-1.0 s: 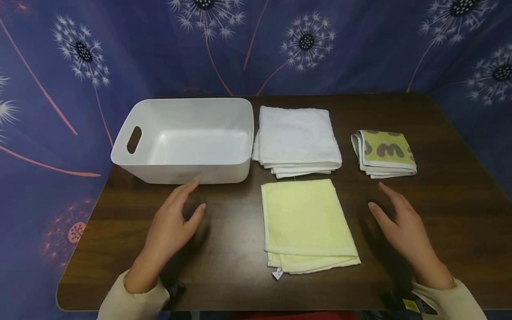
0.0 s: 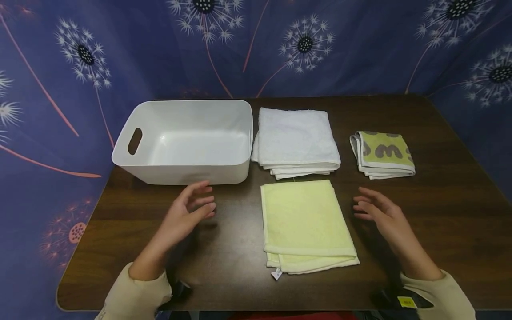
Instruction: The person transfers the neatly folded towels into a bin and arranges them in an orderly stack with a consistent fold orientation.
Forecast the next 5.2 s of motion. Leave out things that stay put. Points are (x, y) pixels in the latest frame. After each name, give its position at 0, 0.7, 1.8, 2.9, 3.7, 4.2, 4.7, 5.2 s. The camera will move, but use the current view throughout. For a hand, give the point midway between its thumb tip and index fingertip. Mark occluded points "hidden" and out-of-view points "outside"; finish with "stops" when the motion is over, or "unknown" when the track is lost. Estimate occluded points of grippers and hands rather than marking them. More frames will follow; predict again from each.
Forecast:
left hand: (216, 196) (233, 198) (252, 203) (275, 208) (278, 206) (276, 207) (275, 204) (273, 201)
right hand: (368, 195) (358, 200) (350, 206) (343, 210) (341, 210) (339, 211) (341, 211) (345, 208)

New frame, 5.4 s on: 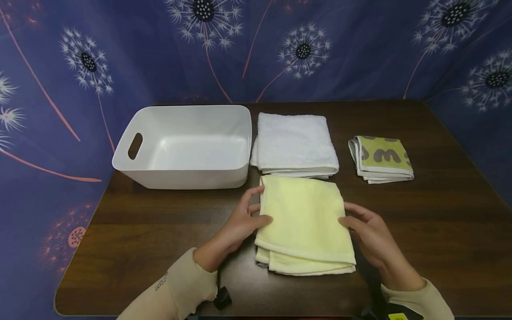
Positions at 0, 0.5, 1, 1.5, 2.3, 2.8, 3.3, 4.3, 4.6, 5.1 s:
pale yellow folded towel: (304, 224) (304, 220) (302, 216) (298, 212) (290, 202) (283, 199) (275, 194) (266, 185) (264, 184) (259, 181)
left hand: (272, 203) (271, 198) (266, 192) (261, 186) (252, 176) (243, 173) (236, 168) (227, 160) (225, 159) (219, 155)
right hand: (345, 211) (347, 210) (346, 205) (344, 200) (338, 189) (331, 185) (323, 177) (314, 167) (313, 166) (308, 163)

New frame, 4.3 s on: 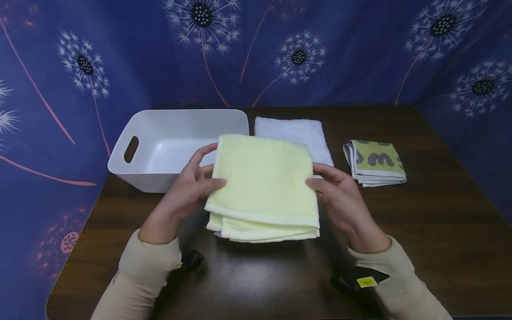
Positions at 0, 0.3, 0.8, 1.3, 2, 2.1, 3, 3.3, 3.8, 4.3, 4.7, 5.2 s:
pale yellow folded towel: (264, 188) (262, 187) (257, 183) (251, 179) (243, 173) (242, 172) (230, 165) (227, 162) (220, 157) (213, 154) (207, 150) (199, 145)
left hand: (226, 162) (223, 161) (218, 157) (213, 154) (206, 149) (205, 148) (193, 141) (191, 138) (184, 133) (178, 129) (172, 127) (164, 122)
right hand: (311, 169) (310, 168) (306, 165) (299, 162) (290, 157) (288, 155) (277, 149) (274, 147) (266, 141) (260, 138) (253, 135) (244, 128)

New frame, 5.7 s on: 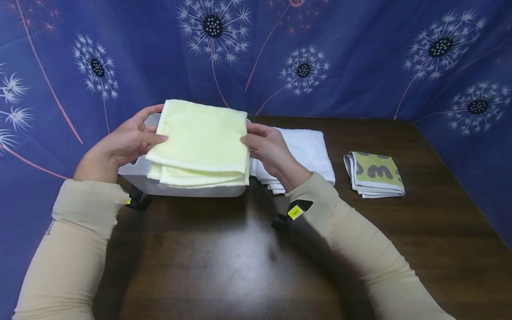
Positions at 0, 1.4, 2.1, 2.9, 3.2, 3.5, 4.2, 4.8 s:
pale yellow folded towel: (201, 144) (192, 137) (192, 139) (190, 141) (191, 149) (202, 166) stops
left hand: (170, 122) (166, 114) (166, 117) (169, 121) (166, 125) (163, 126) (177, 123) (199, 126)
right hand: (245, 131) (233, 127) (230, 130) (229, 132) (227, 138) (231, 137) (240, 130) (251, 129)

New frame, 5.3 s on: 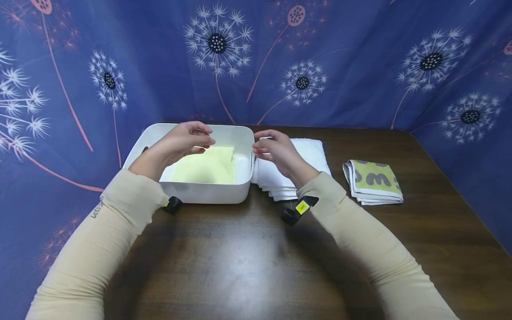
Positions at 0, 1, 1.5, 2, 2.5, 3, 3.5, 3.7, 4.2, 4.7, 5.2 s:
left hand: (216, 137) (243, 147) (256, 151) (270, 156) (278, 159) (285, 162) (293, 164) (296, 166) (295, 168) (290, 165) (285, 166)
right hand: (260, 139) (277, 146) (286, 151) (299, 155) (308, 159) (318, 161) (327, 163) (328, 164) (331, 164) (334, 164) (341, 164)

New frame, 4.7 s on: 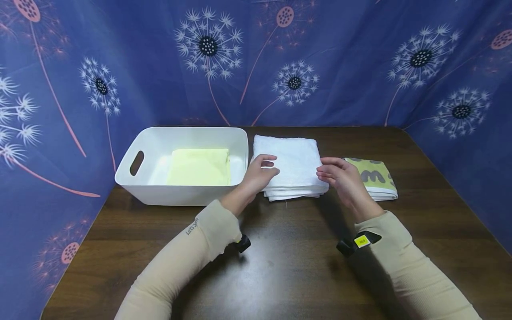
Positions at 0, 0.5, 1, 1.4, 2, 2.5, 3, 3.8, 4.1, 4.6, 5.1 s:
white folded towel: (290, 166) (290, 166) (290, 166) (290, 166) (289, 161) (289, 162) (291, 166) (296, 166) (300, 165) (301, 163) (304, 161)
left hand: (283, 164) (278, 165) (275, 162) (272, 158) (267, 158) (264, 158) (266, 163) (272, 162) (274, 160) (277, 157) (279, 153)
right hand: (326, 162) (333, 162) (337, 162) (338, 163) (333, 164) (330, 165) (328, 167) (335, 168) (340, 165) (345, 164) (350, 162)

